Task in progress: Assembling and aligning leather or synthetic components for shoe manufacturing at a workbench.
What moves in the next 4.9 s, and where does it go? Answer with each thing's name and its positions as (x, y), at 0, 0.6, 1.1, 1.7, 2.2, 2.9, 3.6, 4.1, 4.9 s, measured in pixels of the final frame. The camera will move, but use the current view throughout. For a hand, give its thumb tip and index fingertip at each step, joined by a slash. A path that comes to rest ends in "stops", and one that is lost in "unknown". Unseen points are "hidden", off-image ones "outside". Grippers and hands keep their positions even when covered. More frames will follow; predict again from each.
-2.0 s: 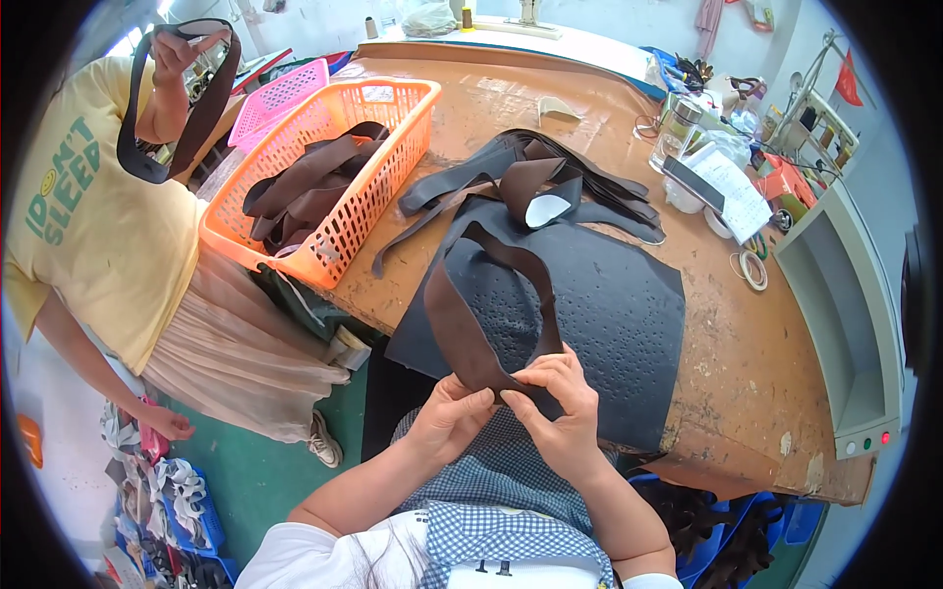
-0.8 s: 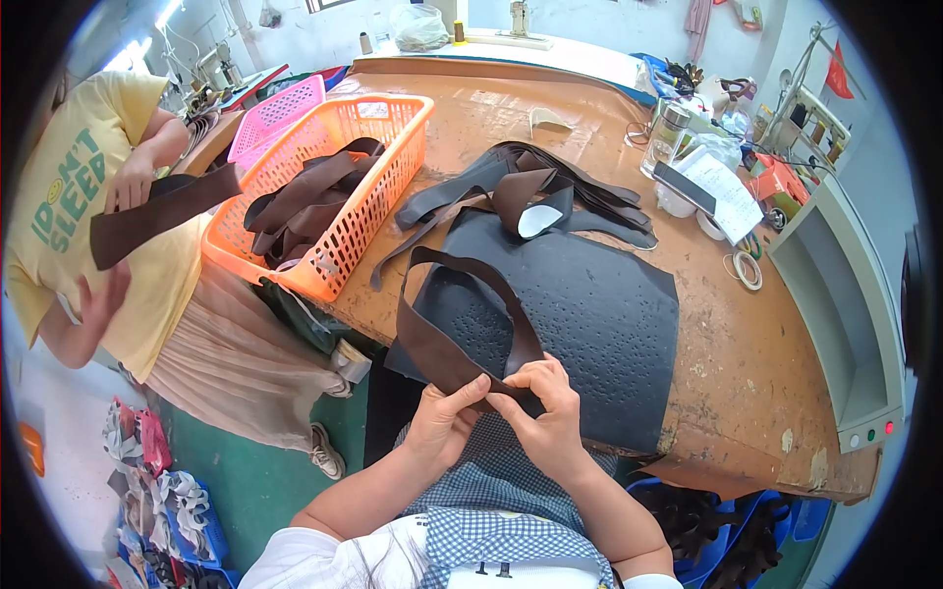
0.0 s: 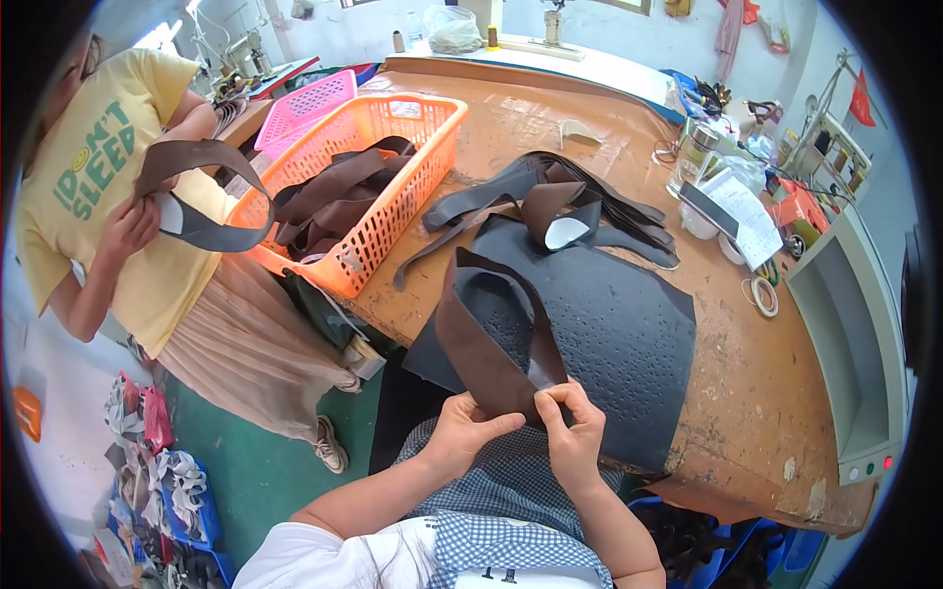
brown leather loop: (494, 371) (510, 363) (537, 344) (748, 303) (738, 361) stops
gray-brown lining strip: (464, 219) (464, 219) (464, 219) (464, 219) (464, 219) (464, 219) (499, 84) (571, 301) (519, 372)
left hand: (517, 419)/(518, 398) (513, 410)/(516, 389) (517, 418)/(521, 408) (499, 382)/(513, 377) (520, 382)/(532, 374) (489, 266)/(489, 257) (484, 31)/(486, 20) (507, 290)/(497, 278) (471, 443)/(467, 433)
right hand: (540, 398)/(538, 403) (536, 396)/(533, 401) (549, 397)/(543, 394) (739, 357)/(739, 357) (653, 394)/(652, 387) (613, 388)/(610, 383) (611, 379)/(609, 375) (553, 418)/(513, 401) (556, 367)/(537, 356)

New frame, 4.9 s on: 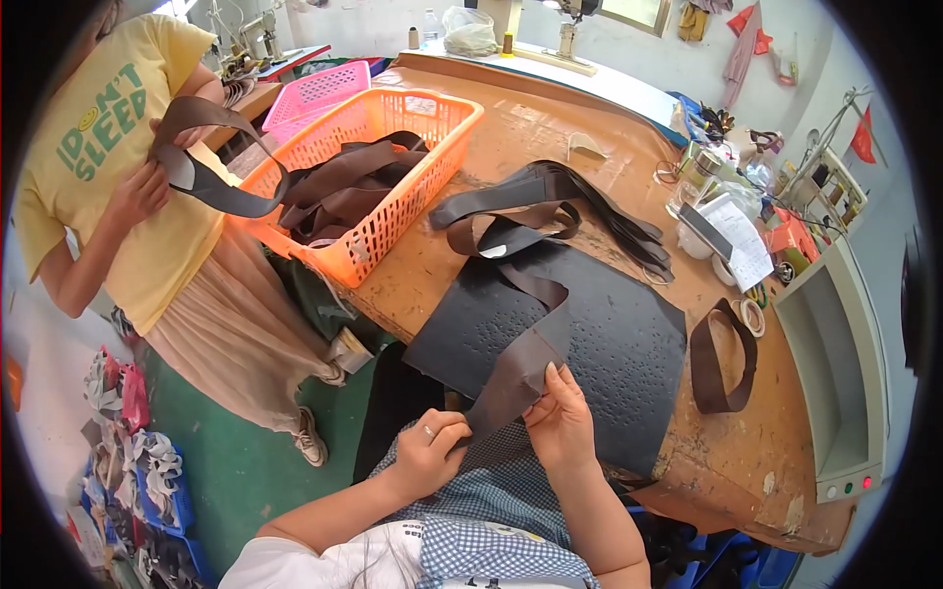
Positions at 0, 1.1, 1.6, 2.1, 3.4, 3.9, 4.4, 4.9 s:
gray-brown lining strip: (523, 368) (674, 236) (583, 374) (584, 373) (573, 374) (574, 376) (590, 373) (616, 388)
brown leather upper with white patch: (494, 236) (494, 236) (494, 236) (494, 236) (494, 236) (494, 236) (494, 236) (518, 229)
left hand: (465, 439)/(464, 428) (507, 413)/(510, 405) (544, 423)/(535, 409) (549, 422)/(542, 421) (540, 404)/(525, 416) (535, 400)/(522, 417) (543, 391)/(532, 400) (483, 261)/(487, 248)
right hand: (556, 367)/(537, 356) (738, 272)/(726, 257) (572, 425)/(573, 424) (568, 423)/(562, 409) (546, 422)/(552, 403) (539, 426)/(548, 402) (554, 412)/(564, 391) (571, 412)/(578, 400)

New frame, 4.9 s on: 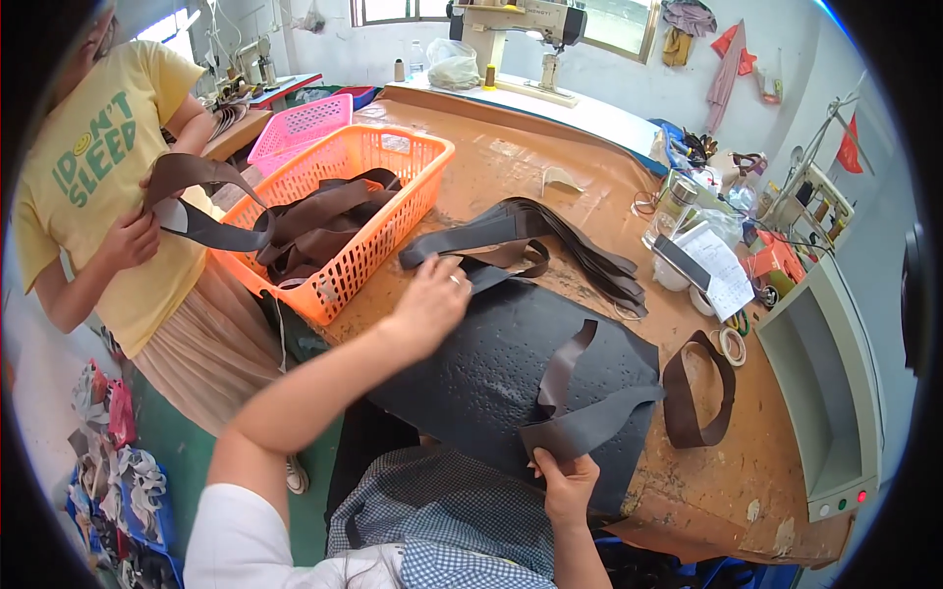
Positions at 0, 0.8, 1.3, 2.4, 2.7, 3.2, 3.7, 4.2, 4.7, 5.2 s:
gray-brown lining strip: (582, 427) (584, 473) (537, 402) (534, 417) (530, 412) (529, 409) (513, 407) (521, 425) (524, 424) (545, 418)
brown leather upper with white patch: (486, 269) (512, 353) (525, 436) (533, 459) (532, 456) (528, 456) (520, 451) (528, 454) (517, 468) (520, 455)
left hand: (450, 303)/(455, 289) (530, 357)/(547, 333) (490, 464)/(508, 433) (517, 457)/(529, 432) (517, 451)/(531, 430) (511, 446)/(526, 429) (501, 448)/(508, 438) (496, 461)/(498, 445) (486, 476)/(496, 460) (482, 466)/(498, 445)
right hand: (537, 451)/(543, 439) (581, 487)/(577, 458) (539, 426)/(526, 404) (546, 458)/(531, 434) (542, 458)/(528, 433) (537, 454)/(526, 430) (523, 460)/(525, 434) (537, 458)/(554, 435) (553, 470)/(550, 444) (536, 449)/(548, 436)

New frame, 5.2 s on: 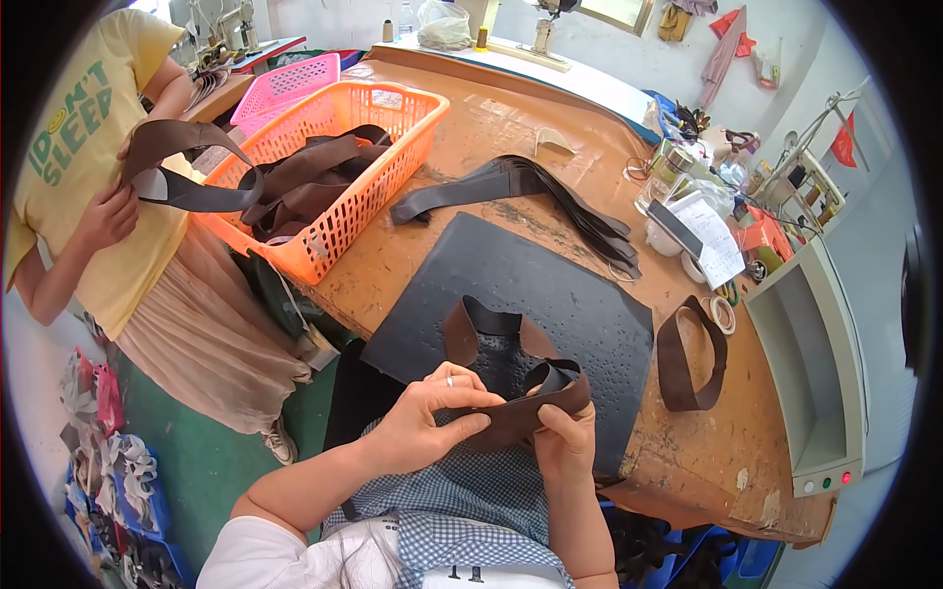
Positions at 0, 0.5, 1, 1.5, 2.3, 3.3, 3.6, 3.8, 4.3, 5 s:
gray-brown lining strip: (548, 377) (517, 383) (528, 373) (553, 363) (544, 377) (555, 383) (564, 381) (565, 381) (562, 382) (552, 379)
brown leather upper with white patch: (523, 417) (532, 398) (514, 410) stops
left hand: (486, 428)/(501, 406) (481, 421)/(483, 401) (475, 419)/(477, 405) (478, 423)/(481, 411) (477, 431)/(480, 409) (484, 426)/(483, 412) stops
right hand: (539, 409)/(551, 396) (502, 413)/(510, 393) (535, 397)/(534, 381) (535, 399)/(538, 386) (543, 400)/(547, 388) (533, 407)/(539, 395) (537, 405)/(545, 394) (530, 406)/(538, 395) (535, 408)/(541, 394) (541, 405)/(546, 389)

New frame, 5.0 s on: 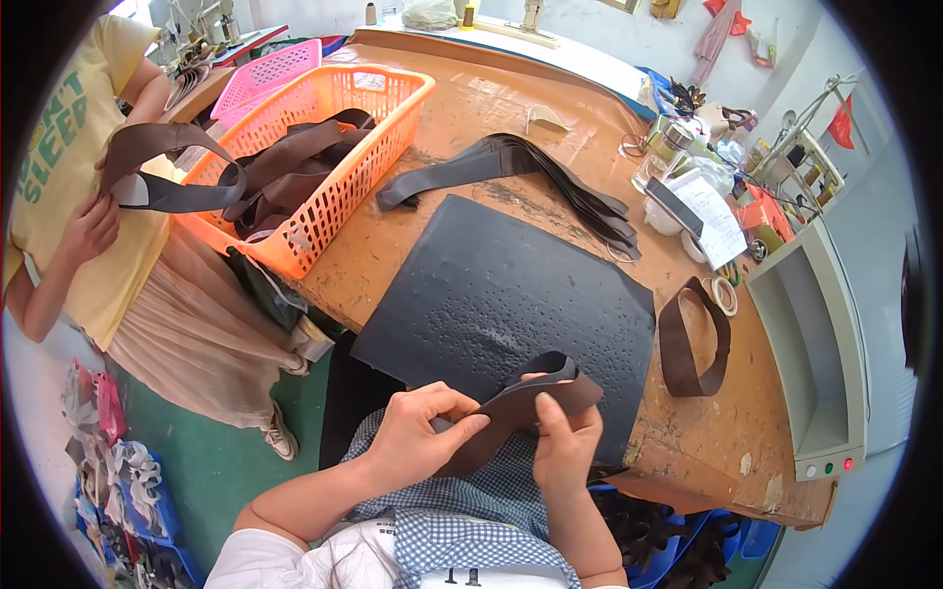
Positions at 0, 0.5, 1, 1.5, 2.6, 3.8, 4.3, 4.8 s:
gray-brown lining strip: (553, 370) (562, 369) (551, 373) (527, 380) (639, 240) (536, 242) (518, 333) (483, 344)
brown leather upper with white patch: (516, 408) (518, 413) (519, 414) (516, 417) (583, 329) (639, 250) (473, 346) (441, 359)
left hand: (481, 422)/(478, 412) (481, 430)/(479, 417) (483, 424)/(482, 416) (496, 423)/(494, 411) (471, 388)/(478, 368) (477, 333)/(462, 292) (468, 376)/(480, 358) (448, 382)/(454, 370)
right hand: (541, 397)/(546, 380) (544, 394)/(551, 380) (549, 392)/(550, 379) (536, 401)/(538, 389) (703, 215)/(702, 199) (619, 301)/(623, 295) (490, 409)/(490, 404) (467, 423)/(468, 415)

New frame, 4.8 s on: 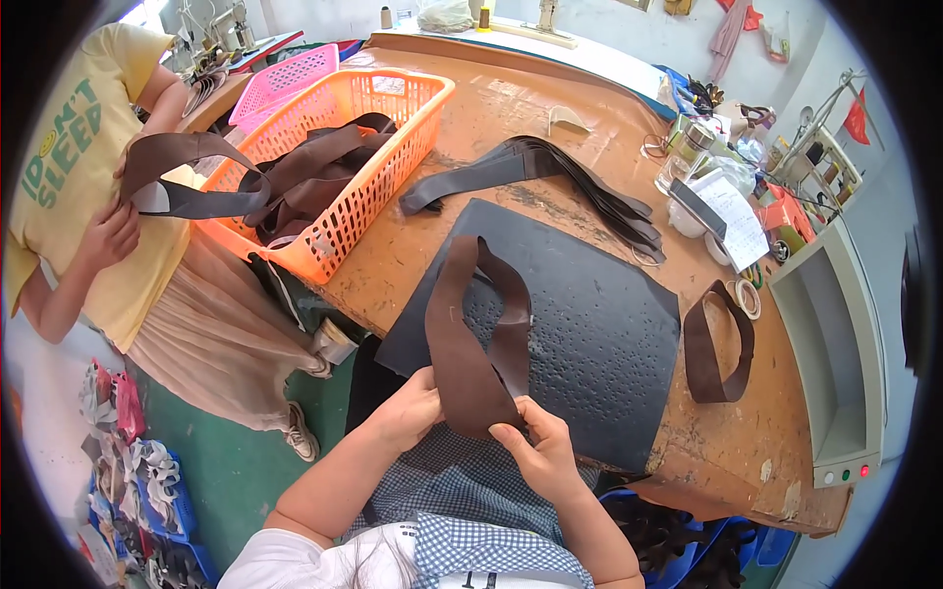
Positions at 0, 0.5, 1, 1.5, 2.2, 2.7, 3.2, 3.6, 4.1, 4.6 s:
gray-brown lining strip: (508, 350) (510, 346) (505, 353) (472, 339) (462, 332) (461, 327) (474, 344) (478, 336) (487, 328) (494, 332)
left hand: (472, 389)/(479, 376) (468, 398)/(482, 379) (440, 371)/(469, 376) (466, 407)/(467, 389) (473, 401)/(473, 390) (461, 388)/(460, 367) (479, 411)/(481, 390) (467, 379)/(468, 358) (481, 394)/(480, 375) (467, 372)/(467, 369)
right hand: (491, 430)/(492, 422) (495, 422)/(492, 411) (483, 431)/(491, 418) (477, 439)/(486, 425) (481, 430)/(496, 424) (486, 428)/(495, 425) (496, 417)/(499, 393) (498, 422)/(495, 401) (500, 425)/(500, 397) (496, 429)/(496, 385)

